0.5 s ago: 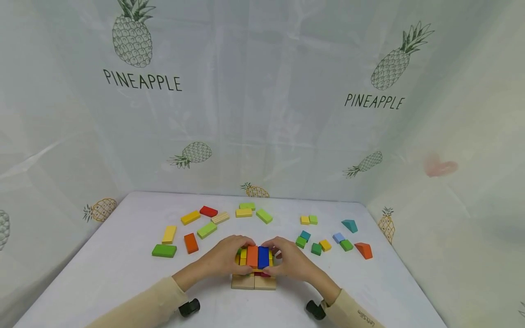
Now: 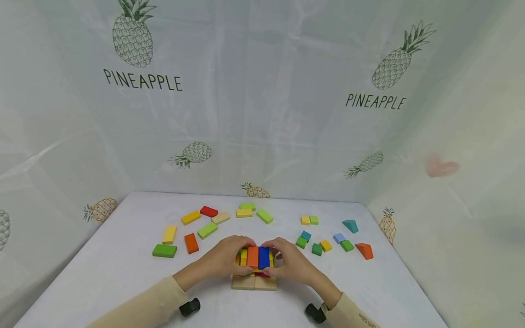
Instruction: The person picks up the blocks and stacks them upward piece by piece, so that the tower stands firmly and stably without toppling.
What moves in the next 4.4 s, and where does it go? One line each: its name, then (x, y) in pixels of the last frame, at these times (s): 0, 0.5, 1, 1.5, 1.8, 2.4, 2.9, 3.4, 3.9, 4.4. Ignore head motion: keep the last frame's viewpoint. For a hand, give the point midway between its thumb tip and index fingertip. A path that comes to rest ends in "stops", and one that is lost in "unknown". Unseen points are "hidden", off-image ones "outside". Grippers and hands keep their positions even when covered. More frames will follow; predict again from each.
pale yellow wooden block: (244, 213) (244, 213) (244, 213) (244, 213) (246, 214) (241, 223) (246, 228) (255, 243) (257, 246) (258, 247)
left hand: (255, 263) (255, 262) (252, 239) (247, 216) (247, 217) (242, 225) (247, 232) (257, 247) (259, 250) (259, 252)

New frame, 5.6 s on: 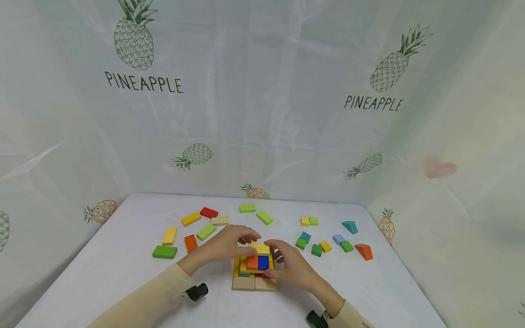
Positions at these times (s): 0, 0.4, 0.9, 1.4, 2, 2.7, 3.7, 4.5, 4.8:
light green wooden block: (248, 208) (248, 208) (248, 208) (248, 209) (243, 216) (247, 223) (258, 259) stops
left hand: (259, 249) (250, 223) (247, 212) (247, 214) (243, 219) (247, 228) (259, 264) (258, 259) (258, 259)

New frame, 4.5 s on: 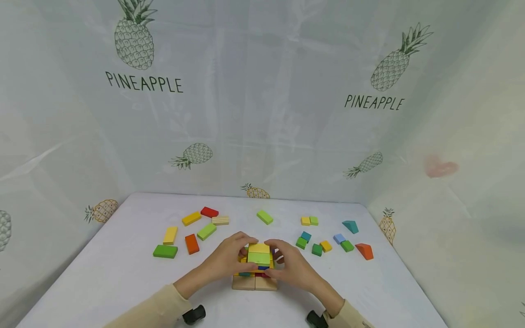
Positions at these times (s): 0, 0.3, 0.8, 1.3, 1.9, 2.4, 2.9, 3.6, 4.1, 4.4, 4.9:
light green wooden block: (265, 217) (265, 217) (265, 217) (265, 217) (265, 217) (264, 216) (269, 226) (267, 241) (260, 246) stops
right hand: (265, 261) (265, 262) (266, 261) (278, 231) (270, 220) (267, 221) (273, 229) (272, 245) (266, 250) stops

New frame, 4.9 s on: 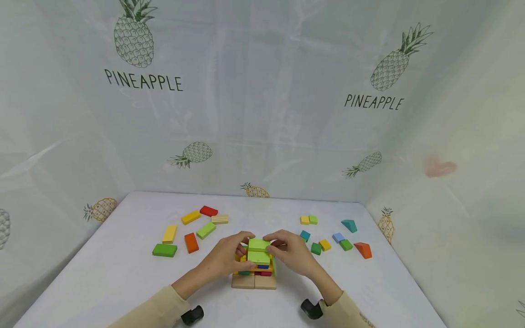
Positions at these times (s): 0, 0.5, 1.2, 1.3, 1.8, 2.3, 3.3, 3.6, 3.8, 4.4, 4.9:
light green wooden block: (206, 231) (206, 231) (206, 231) (206, 231) (206, 231) (206, 231) (208, 228) (223, 235) (235, 240) (256, 252) (258, 253)
left hand: (256, 255) (256, 256) (255, 255) (256, 255) (256, 254) (223, 230) (208, 231) (223, 239) (236, 245) (256, 256) (258, 257)

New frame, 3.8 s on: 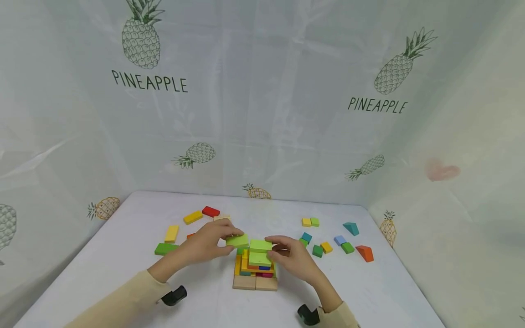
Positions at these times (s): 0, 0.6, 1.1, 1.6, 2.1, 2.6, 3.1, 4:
light green wooden block: (238, 241) (258, 253) stops
left hand: (238, 246) (258, 257) (260, 257) (259, 254) (258, 256) (258, 256) (258, 257) (227, 223)

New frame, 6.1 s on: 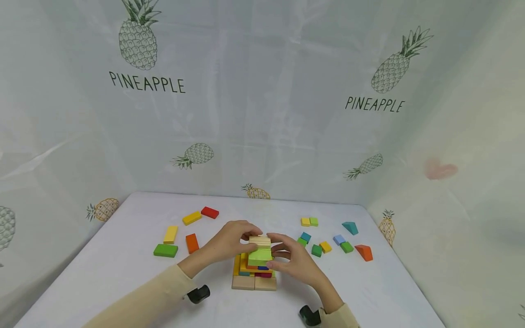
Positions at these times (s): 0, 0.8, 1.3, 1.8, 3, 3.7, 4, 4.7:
red wooden block: (210, 212) (210, 212) (210, 212) (211, 213) (244, 232) (259, 252) stops
left hand: (260, 246) (261, 247) (230, 216) (210, 215) (243, 237) (257, 258) (259, 257) (256, 252)

